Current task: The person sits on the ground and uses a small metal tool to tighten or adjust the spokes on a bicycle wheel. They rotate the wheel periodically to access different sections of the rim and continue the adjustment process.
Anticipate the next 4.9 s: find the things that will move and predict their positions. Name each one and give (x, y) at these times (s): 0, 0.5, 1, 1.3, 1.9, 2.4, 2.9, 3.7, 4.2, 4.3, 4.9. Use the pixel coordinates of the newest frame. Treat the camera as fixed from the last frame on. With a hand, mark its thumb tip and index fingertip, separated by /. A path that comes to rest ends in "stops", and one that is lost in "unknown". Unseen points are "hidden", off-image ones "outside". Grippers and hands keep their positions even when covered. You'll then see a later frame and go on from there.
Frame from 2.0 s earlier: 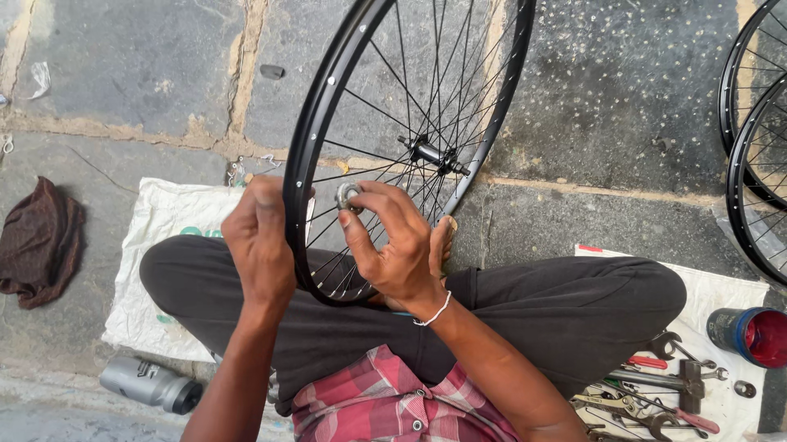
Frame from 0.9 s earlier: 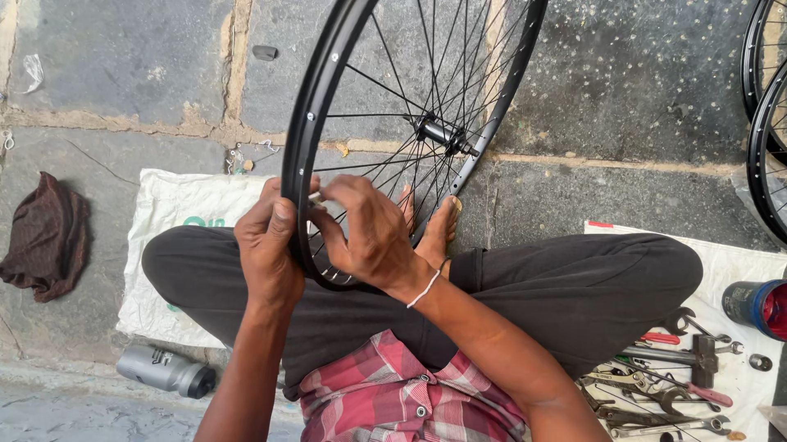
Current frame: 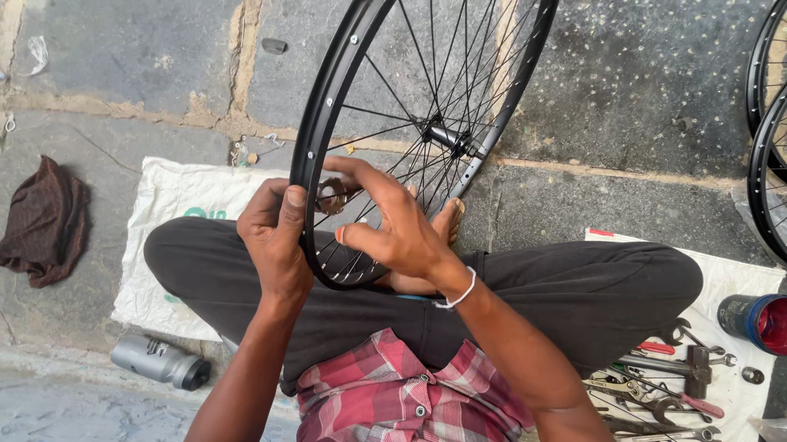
round metal spoke wrench: (330, 196) (325, 195) (331, 196) (331, 195) (331, 198) (336, 174) (311, 187) (317, 188) (331, 182) (352, 176) (318, 191)
left hand: (295, 192)/(308, 196) (291, 190)/(306, 199) (299, 190)/(325, 184) (306, 197)/(327, 186) (299, 159)/(315, 182) (279, 189)/(306, 207) (282, 188)/(292, 194) (293, 190)/(315, 177) (256, 150)/(298, 158) (279, 134)/(305, 173) (285, 187)/(300, 192)
right hand: (346, 235)/(329, 169) (322, 226)/(305, 179) (337, 200)/(342, 177) (330, 212)/(345, 188) (330, 219)/(339, 199) (338, 193)/(330, 159) (319, 181)/(308, 163) (315, 192)/(331, 180) (320, 197)/(338, 177) (338, 195)/(367, 168) (326, 221)/(323, 175)

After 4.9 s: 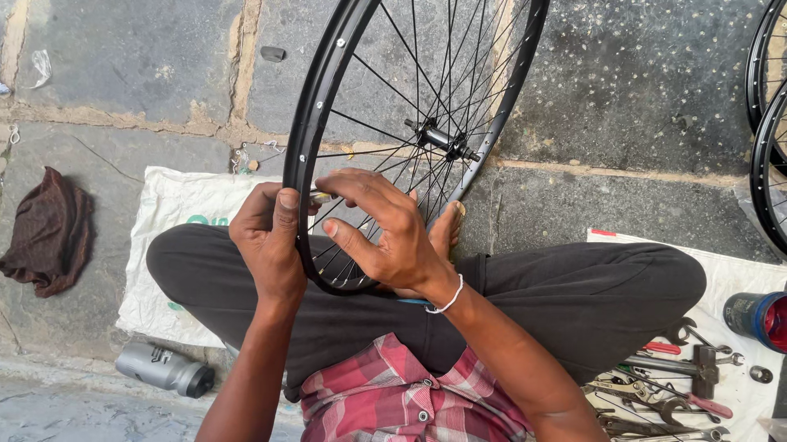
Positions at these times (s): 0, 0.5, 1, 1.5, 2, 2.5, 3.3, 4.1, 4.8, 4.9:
black spoked bicycle wheel: (440, 140) (439, 142) (445, 143) (444, 139) (455, 146) (449, 142) stops
left hand: (288, 195)/(303, 199) (292, 195)/(307, 195) (296, 188)/(314, 195) (281, 192)/(297, 204) (303, 196)/(309, 187) (297, 194)/(310, 185) (285, 197)/(303, 205) (300, 202)/(317, 193) (289, 204)/(301, 211) (281, 202)/(292, 204)
right hand: (327, 227)/(324, 182) (327, 209)/(331, 194) (323, 221)/(333, 199) (332, 231)/(327, 170) (328, 201)/(335, 183) (320, 220)/(331, 195) (334, 237)/(324, 199) (323, 229)/(332, 209) (344, 220)/(330, 191) (346, 224)/(327, 181)

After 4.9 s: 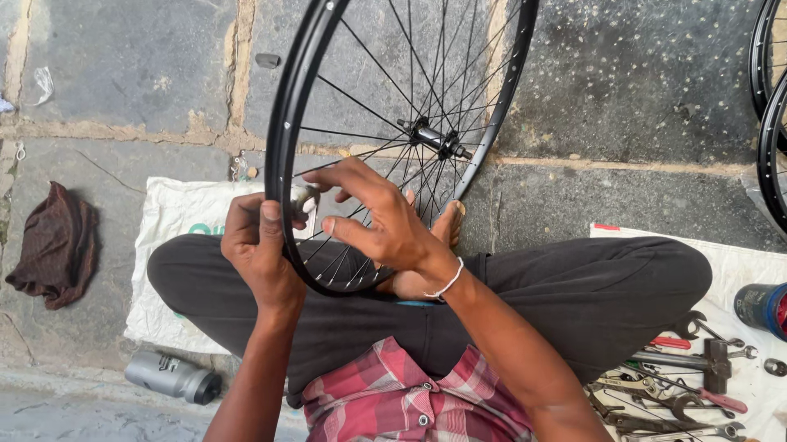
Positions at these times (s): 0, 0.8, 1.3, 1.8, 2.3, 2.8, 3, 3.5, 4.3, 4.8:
black spoked bicycle wheel: (433, 139) (423, 139) (418, 118) (455, 99) (449, 116) (446, 128) (444, 128) (451, 136) (436, 141) (437, 141)
round metal spoke wrench: (303, 199) hidden hidden (332, 234) (351, 330) (349, 197) (344, 178) (336, 199) (372, 176) (325, 195)
left hand: (269, 206)/(281, 208) (290, 210)/(303, 186) (328, 134)/(352, 126) (434, 45)/(448, 43) (369, 123)/(389, 100) (297, 211)/(317, 181) (295, 200)/(318, 173) (309, 203)/(318, 188) (304, 156)/(326, 187) (295, 189)/(310, 191)
right hand: (335, 226)/(315, 184) (418, 175)/(420, 164) (378, 292)/(369, 284) (331, 246)/(331, 230) (356, 346)/(360, 335) (344, 217)/(358, 175) (341, 200)/(340, 170) (330, 207)/(342, 182) (355, 197)/(381, 168) (340, 218)/(335, 186)

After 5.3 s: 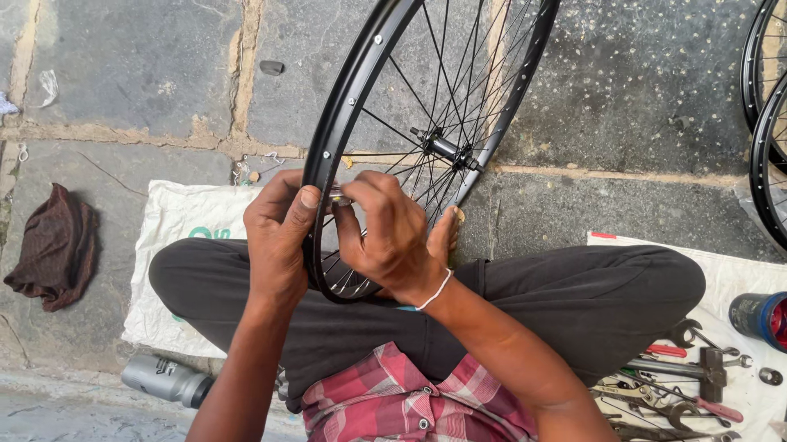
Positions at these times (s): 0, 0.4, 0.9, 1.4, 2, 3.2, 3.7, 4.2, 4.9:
round metal spoke wrench: (339, 196) (352, 189) (334, 192) (343, 191) (337, 197) (330, 214) (338, 214) stops
left hand: (312, 191)/(324, 181) (311, 185)/(320, 167) (303, 190)/(315, 197) (309, 188)/(311, 184) (308, 194)/(320, 198) (304, 208)/(309, 211) (308, 200)/(320, 205) (312, 179)/(326, 197) (306, 199)/(315, 216)
right hand: (337, 200)/(352, 182) (335, 205)/(356, 179) (333, 219)/(326, 168) (344, 201)/(347, 177) (322, 217)/(327, 160) (335, 245)/(330, 189) (330, 218)/(344, 207) (333, 225)/(348, 203) (332, 238)/(329, 180)

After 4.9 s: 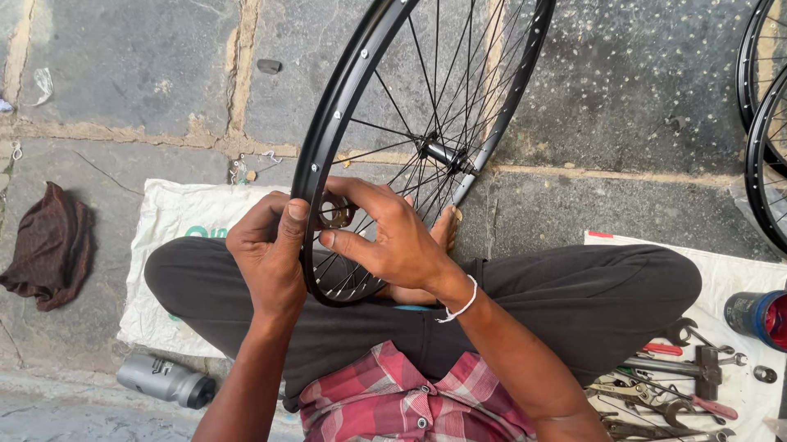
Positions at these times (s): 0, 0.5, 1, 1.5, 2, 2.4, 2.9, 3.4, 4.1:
black spoked bicycle wheel: (441, 153) (441, 155) (442, 159) (444, 156) (437, 154) (439, 155) (435, 158) (438, 155) (425, 163)
round metal spoke wrench: (334, 211) (327, 208) (329, 211) (334, 213) (353, 176) (323, 197) (329, 201) (334, 195) (375, 192)
left hand: (301, 202)/(310, 220) (295, 201)/(308, 211) (299, 204)/(319, 198) (303, 199)/(314, 197) (288, 153)/(311, 188) (294, 198)/(298, 199) (301, 200)/(319, 185) (308, 193)/(323, 181) (296, 151)/(308, 198)
right hand: (328, 242)/(324, 183) (321, 235)/(324, 183) (328, 231)/(338, 210) (329, 208)/(336, 191) (345, 196)/(360, 168) (328, 229)/(314, 170) (326, 224)/(339, 211) (328, 219)/(340, 203) (363, 208)/(383, 181)

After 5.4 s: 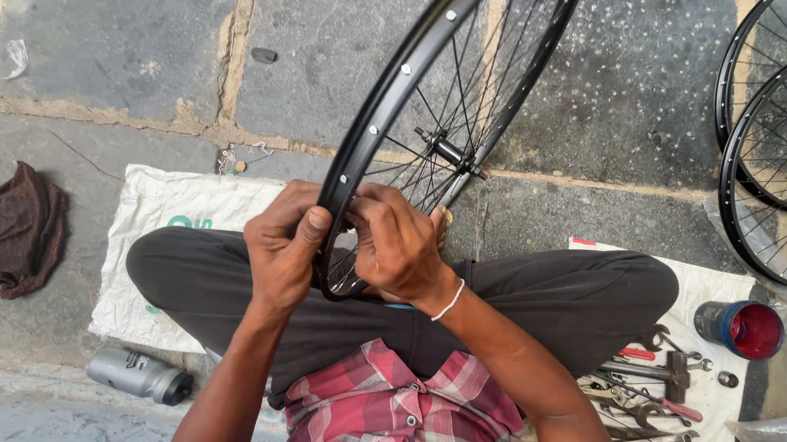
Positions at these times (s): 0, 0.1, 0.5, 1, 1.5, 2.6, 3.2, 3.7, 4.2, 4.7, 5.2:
round metal spoke wrench: (349, 222) (347, 220) (340, 212) (358, 192) (331, 215) (386, 196) (335, 219) (351, 224) (361, 209) (372, 193) (325, 210)
left hand: (329, 211)/(340, 201) (330, 211)/(343, 200) (314, 206)/(312, 214) (317, 200)/(321, 224) (299, 209)/(302, 205) (319, 190)/(332, 215) (310, 209)/(319, 201) (327, 212)/(327, 209) (319, 215)/(333, 214) (302, 179)/(319, 209) (300, 209)/(306, 207)
right hand: (354, 209)/(355, 197) (350, 208)/(356, 192) (339, 217)/(337, 189) (349, 221)/(361, 188) (341, 233)/(338, 205) (372, 211)/(392, 182) (344, 238)/(347, 212) (342, 223)/(362, 204) (332, 239)/(345, 198) (363, 212)/(377, 191) (332, 232)/(321, 191)

